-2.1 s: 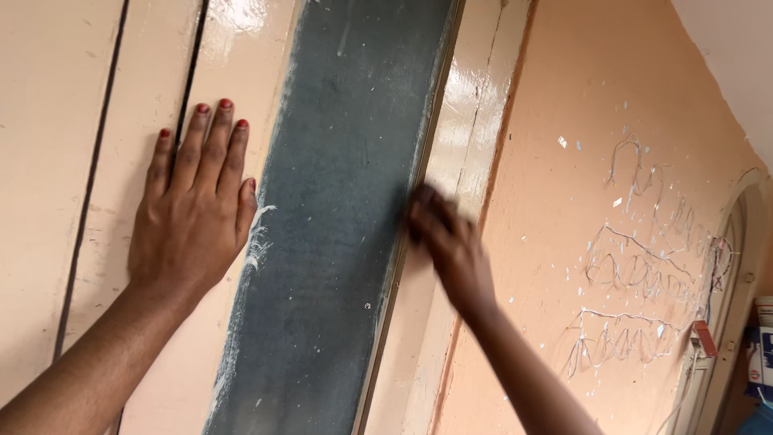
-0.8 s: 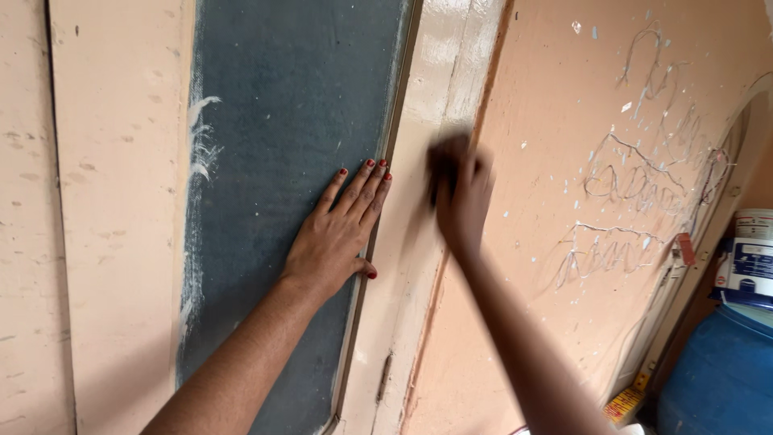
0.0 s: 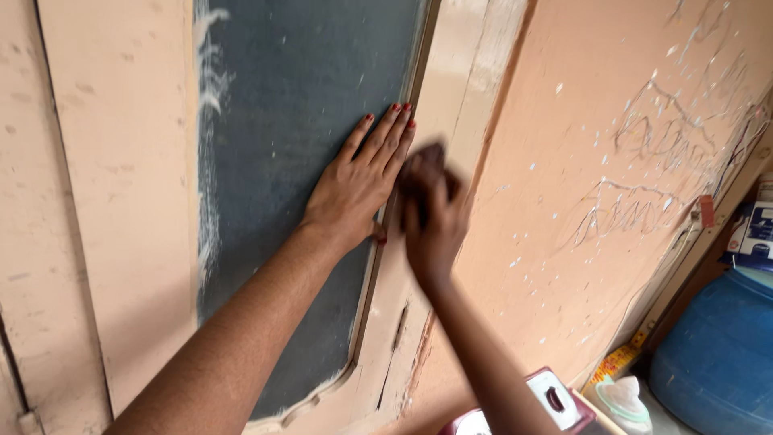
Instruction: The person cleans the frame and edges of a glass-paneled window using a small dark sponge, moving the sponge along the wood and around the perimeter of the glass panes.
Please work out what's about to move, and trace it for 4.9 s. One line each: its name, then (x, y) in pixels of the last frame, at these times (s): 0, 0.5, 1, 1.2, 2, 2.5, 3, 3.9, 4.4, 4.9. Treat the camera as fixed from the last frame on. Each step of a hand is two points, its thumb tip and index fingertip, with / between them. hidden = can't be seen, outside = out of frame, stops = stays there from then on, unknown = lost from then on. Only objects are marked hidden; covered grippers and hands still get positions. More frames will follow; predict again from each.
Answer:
small dark brown sponge: (422, 176) (391, 284) (384, 383) outside (300, 418) (306, 395) (345, 384) (298, 377) (303, 314) (268, 232)
left hand: (377, 245)/(406, 129) (376, 245)/(410, 133) (394, 247)/(430, 147) (401, 250)/(448, 159) (312, 358)/(320, 324) (288, 348)/(287, 315) (286, 343)/(299, 316) (267, 355)/(276, 322) (260, 357)/(269, 319) (213, 353)/(222, 316)
right hand: (411, 196)/(418, 169) (379, 317)/(383, 293) (380, 396)/(392, 376) outside outside/(298, 413) (292, 423)/(296, 399) (346, 404)/(341, 385) (279, 396)/(279, 373) (289, 333)/(287, 316) (273, 248)/(266, 225)

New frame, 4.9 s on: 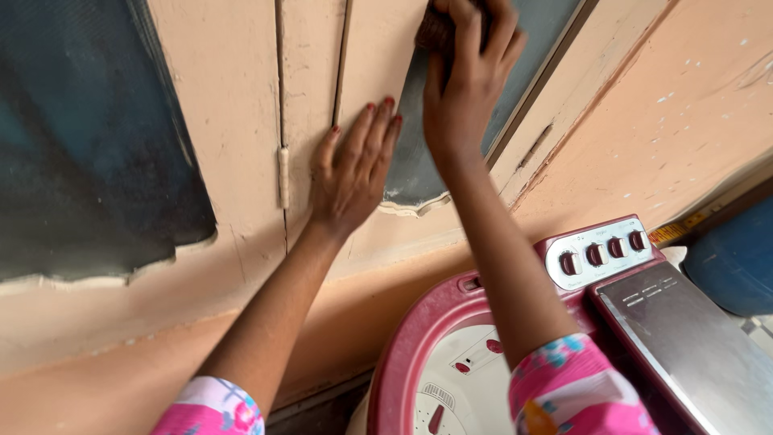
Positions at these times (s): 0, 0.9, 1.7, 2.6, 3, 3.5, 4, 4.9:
small dark brown sponge: (442, 27) (429, 159) (451, 189) (494, 141) (531, 24) outside outside outside
left hand: (379, 147)/(393, 111) (398, 100)/(412, 52) (410, 96)/(428, 44) (408, 106)/(419, 55) (398, 122)/(404, 70) outside outside outside
right hand: (440, 49)/(445, 15) (421, 172)/(424, 147) (463, 199)/(455, 175) (485, 154)/(502, 126) (512, 53)/(552, 2) outside (447, 24)/outside outside

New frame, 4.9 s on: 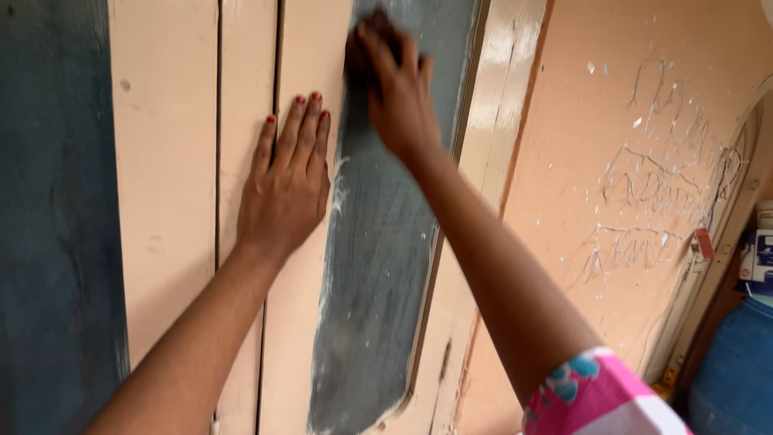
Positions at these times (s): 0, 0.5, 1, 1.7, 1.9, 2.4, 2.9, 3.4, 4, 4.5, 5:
small dark brown sponge: (372, 48) (378, 223) (404, 179) (454, 131) (440, 212) (436, 156) outside (384, 125) outside (362, 37) outside
left hand: (323, 162)/(322, 110) (353, 154)/(349, 103) (369, 134)/(366, 76) (373, 94)/(377, 32) (380, 87)/(384, 18) (361, 3)/outside (347, 33)/outside outside outside outside outside
right hand: (379, 95)/(358, 35) (396, 249)/(357, 225) (427, 220)/(398, 178) (450, 162)/(461, 118) (441, 220)/(444, 193) (423, 165)/(435, 131) outside (377, 140)/(376, 105) outside (353, 59)/(349, 39) outside

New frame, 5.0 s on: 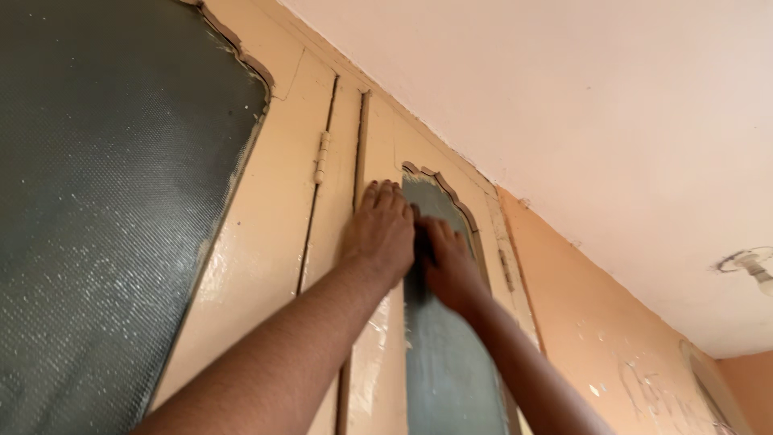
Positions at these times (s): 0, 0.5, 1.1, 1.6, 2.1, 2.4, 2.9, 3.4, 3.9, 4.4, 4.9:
small dark brown sponge: (423, 234) (415, 181) (419, 188) (445, 195) (443, 190) (458, 211) (459, 240) (460, 247) (420, 338) (407, 266) (549, 420)
left hand: (403, 229)/(401, 195) (403, 244)/(398, 197) (404, 206)/(389, 160) (393, 194)/(379, 153) (392, 198)/(381, 161) (394, 207)/(381, 168) (391, 223)/(377, 182) (391, 232)/(379, 189) (367, 231)/(374, 197) (379, 268)/(378, 234) (428, 394)/(412, 324)
right hand: (423, 254)/(414, 219) (421, 188)/(419, 172) (420, 200)/(428, 175) (449, 206)/(451, 189) (449, 203)/(440, 177) (459, 220)/(462, 205) (462, 247)/(468, 224) (462, 262)/(462, 236) (442, 393)/(429, 340) (407, 304)/(398, 258) outside/(547, 404)

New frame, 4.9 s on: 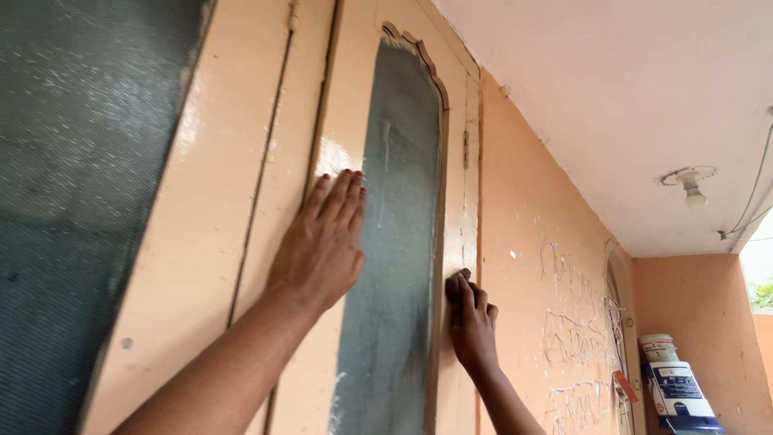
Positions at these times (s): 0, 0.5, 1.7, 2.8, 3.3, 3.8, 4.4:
small dark brown sponge: (458, 286) (458, 367) (474, 302) (501, 109) (502, 192) (486, 317) (479, 428)
left hand: (362, 246)/(360, 188) (351, 263)/(329, 208) (375, 188)/(368, 135) unknown
right hand: (458, 303)/(460, 275) (463, 387)/(453, 354) (473, 293)/(494, 287) (502, 118)/(503, 98) (501, 190)/(506, 173) (488, 311)/(491, 288) (478, 426)/(487, 401)

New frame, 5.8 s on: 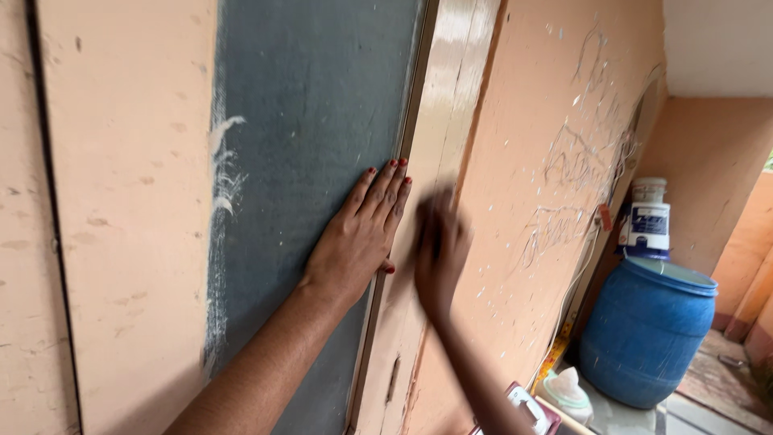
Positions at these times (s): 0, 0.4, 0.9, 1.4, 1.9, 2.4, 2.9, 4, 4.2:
small dark brown sponge: (436, 211) (408, 337) (420, 304) (396, 380) (409, 400) (433, 386) (442, 395) (437, 346) outside
left hand: (394, 273)/(407, 182) (387, 266)/(397, 186) (388, 265)/(396, 191) (387, 264)/(400, 189) (411, 277)/(423, 225) (414, 375)/(434, 330) (412, 379)/(432, 341) (405, 388)/(424, 349) (406, 393)/(423, 352)
right hand: (431, 231)/(436, 210) (408, 337)/(413, 310) (417, 323)/(419, 301) (393, 402)/(396, 373) (403, 410)/(406, 393) (437, 398)/(432, 377) (446, 384)/(438, 375) (434, 364)/(439, 339) outside/(416, 410)

